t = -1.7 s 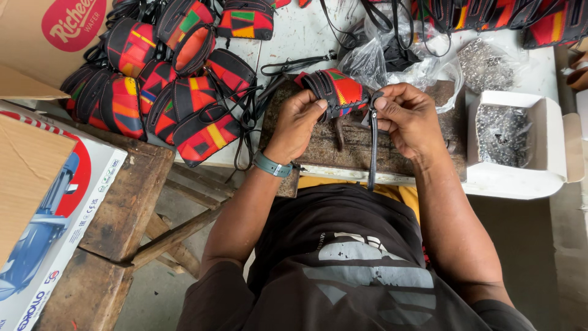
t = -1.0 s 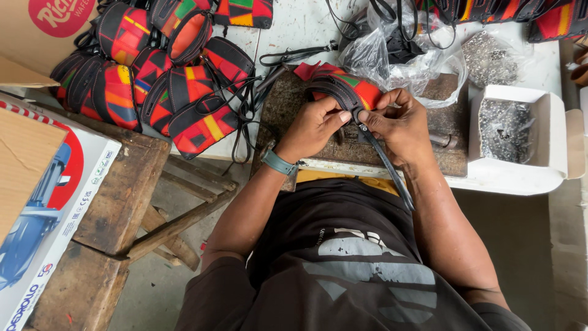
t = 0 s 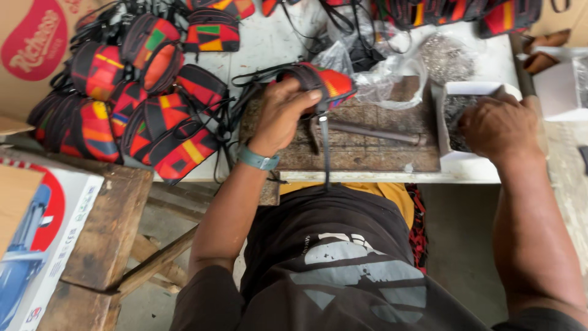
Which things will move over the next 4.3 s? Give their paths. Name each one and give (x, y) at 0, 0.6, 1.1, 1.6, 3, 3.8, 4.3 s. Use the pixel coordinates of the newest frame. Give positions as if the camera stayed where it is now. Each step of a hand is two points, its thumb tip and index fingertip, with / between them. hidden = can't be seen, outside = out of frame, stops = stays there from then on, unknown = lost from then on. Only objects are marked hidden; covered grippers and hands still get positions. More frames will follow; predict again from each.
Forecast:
red and black patchwork pouch: (322, 85) (336, 83) (344, 75) (351, 71) (333, 115) (342, 118) (341, 119)
black wrist strap: (326, 152) (339, 147) (344, 140) (359, 147) (351, 170) (377, 66) (345, 73)
left hand: (315, 96)/(322, 83) (331, 91)/(338, 80) (330, 90)/(336, 79) (354, 107)/(355, 107) (327, 103)/(337, 102) (332, 119)/(339, 106) (328, 118)/(336, 112)
right hand: (467, 117)/(471, 124) (469, 117)/(475, 128) (482, 109)/(485, 105) (369, 114)/(393, 98) (362, 144)/(364, 121) (350, 79)/(349, 65) (362, 90)/(358, 73)

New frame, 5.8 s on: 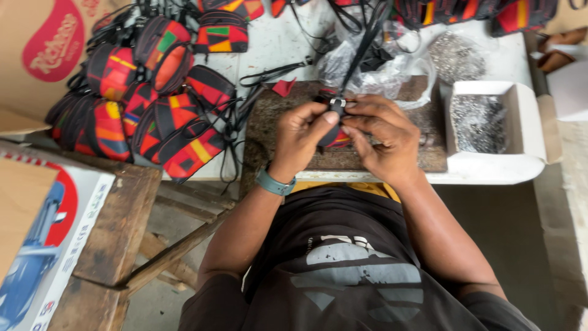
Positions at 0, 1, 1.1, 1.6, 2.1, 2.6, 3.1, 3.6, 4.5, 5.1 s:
red and black patchwork pouch: (334, 124) (336, 115) (338, 113) (359, 104) (367, 107) (348, 106) (366, 138) (340, 178) (278, 215) (272, 205)
black wrist strap: (360, 53) (344, 36) (343, 37) (367, 38) (371, 44) (383, 50) (350, 71) (376, 136) (333, 177) (322, 187)
left hand: (331, 116)/(333, 115) (320, 107)/(318, 114) (322, 107)/(320, 111) (344, 110)/(343, 107) (351, 120)/(352, 113) (353, 129)/(352, 120) (343, 126)/(351, 120) (335, 156)/(335, 157) unknown
right hand: (344, 130)/(346, 122) (485, 119)/(485, 118) (486, 113)/(486, 111) (379, 133)/(383, 125) (364, 122)/(391, 106) (364, 125)/(402, 90) (384, 149)/(387, 105) (362, 201)/(359, 169) (296, 229)/(301, 216) (300, 220)/(296, 210)

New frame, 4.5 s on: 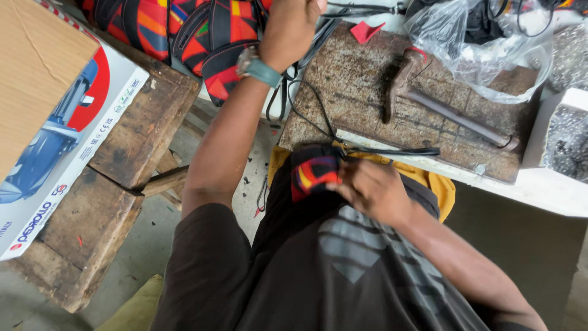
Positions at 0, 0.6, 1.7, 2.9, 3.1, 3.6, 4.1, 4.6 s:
red and black patchwork pouch: (316, 172) (309, 160) (320, 159) (320, 155) (319, 157) (321, 160) (322, 165) (312, 163)
black wrist strap: (390, 151) (370, 157) (370, 154) (367, 150) (350, 138) hidden hidden hidden
hammer: (441, 109) (441, 109) (426, 102) (438, 97) (445, 114) stops
metal rivet punch: hidden (324, 68) (316, 141) (314, 127) (310, 123) (325, 132) (325, 136) (307, 138)
right hand: (330, 192)/(341, 180) (333, 183)/(333, 172) (418, 111)/(436, 96) (409, 123)/(422, 92) (357, 148)/(360, 123) (362, 144)/(357, 136) (339, 171)/(349, 150) (329, 189)/(330, 166)

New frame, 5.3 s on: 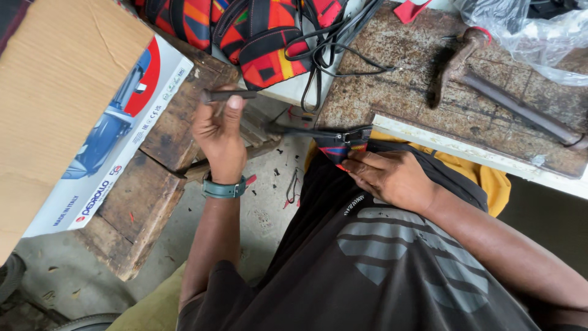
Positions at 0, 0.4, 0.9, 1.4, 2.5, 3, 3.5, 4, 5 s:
red and black patchwork pouch: (344, 147) (351, 146) (346, 152) (344, 154) (346, 154) (345, 153) (348, 150) (350, 138) (351, 136)
black wrist strap: (299, 131) hidden hidden hidden (283, 139) hidden hidden hidden hidden
hammer: (503, 99) (503, 99) (503, 99) (503, 99) (503, 99) (503, 99) (489, 90) (493, 32) (489, 66)
metal rivet punch: (230, 95) (332, 124) (338, 125) (344, 124) (350, 120) (342, 129) (350, 132) (348, 120) (347, 110)
left hand: (241, 102)/(236, 93) (337, 130)/(341, 124) (350, 131)/(345, 136) (349, 132)/(345, 135) (358, 126)/(356, 114) (349, 132)/(351, 123) (350, 137)/(341, 135) (351, 128)/(350, 117) (352, 121)/(352, 110)
right hand: (355, 179)/(343, 163) (354, 178)/(346, 166) (352, 179)/(342, 165) (351, 178)/(347, 164) (350, 175)/(360, 153) (352, 177)/(369, 161) (469, 102)/(498, 89) (485, 68)/(502, 52) (499, 94)/(498, 63)

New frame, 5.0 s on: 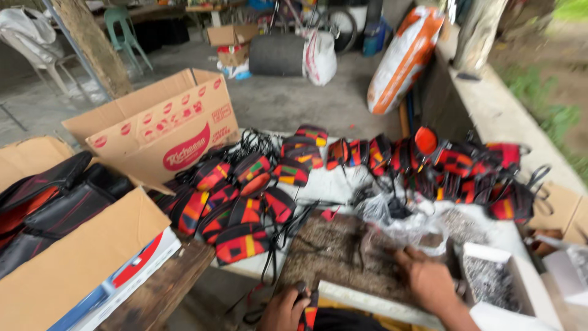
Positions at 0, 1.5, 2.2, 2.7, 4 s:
red and black patchwork pouch: (308, 314) (389, 248) (368, 249) (364, 256) (353, 249)
black wrist strap: hidden hidden (343, 243) (356, 320) (372, 286)
hammer: (390, 253) hidden hidden (403, 270) (403, 270)
metal rivet punch: (301, 290) (330, 231) hidden hidden hidden
left hand: (307, 300)/(305, 290) (341, 216)/(341, 220) (352, 255)/(354, 223) (346, 264)/(343, 237) (342, 253)/(347, 227)
right hand: (405, 271)/(395, 251) (416, 278)/(425, 275) (377, 292)/(398, 246) (389, 284)/(412, 243) (385, 298)/(374, 265)

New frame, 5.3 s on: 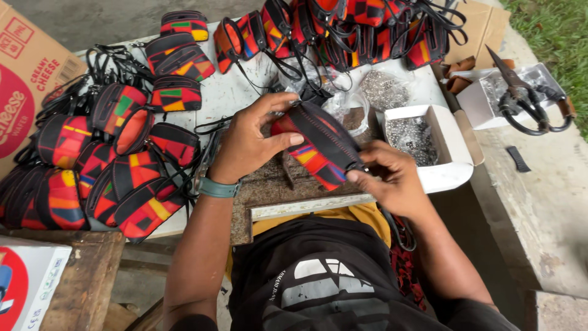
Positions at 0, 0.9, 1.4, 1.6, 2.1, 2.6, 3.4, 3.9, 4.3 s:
red and black patchwork pouch: (317, 143) (243, 1) (266, 31) (266, 31) hidden hidden hidden hidden hidden
black wrist strap: (397, 225) (284, 65) (299, 62) hidden hidden hidden hidden hidden hidden
black wrist strap with metal ring: (215, 124) (215, 124) (215, 124) (249, 110) (237, 99) (264, 162) (283, 177) (284, 185) (289, 185)
small black leather tab: hidden hidden hidden hidden hidden (334, 76) (314, 137) (323, 134) (309, 155)
left hand: (299, 141)/(296, 101) (221, 157)/(213, 147) (219, 135)/(214, 132) (251, 109)/(247, 108) (247, 99)/(239, 97) (263, 127)/(267, 123) (285, 151)/(283, 146) (288, 158)/(287, 152) (295, 159)/(294, 148)
right hand: (349, 176)/(354, 165) (250, 10)/(254, 7) (305, 54)/(305, 46) (355, 87)/(356, 85) (360, 99)/(357, 95) (336, 80)/(334, 76) (322, 140)/(319, 130) (322, 134)/(316, 123) (317, 154)/(313, 143)

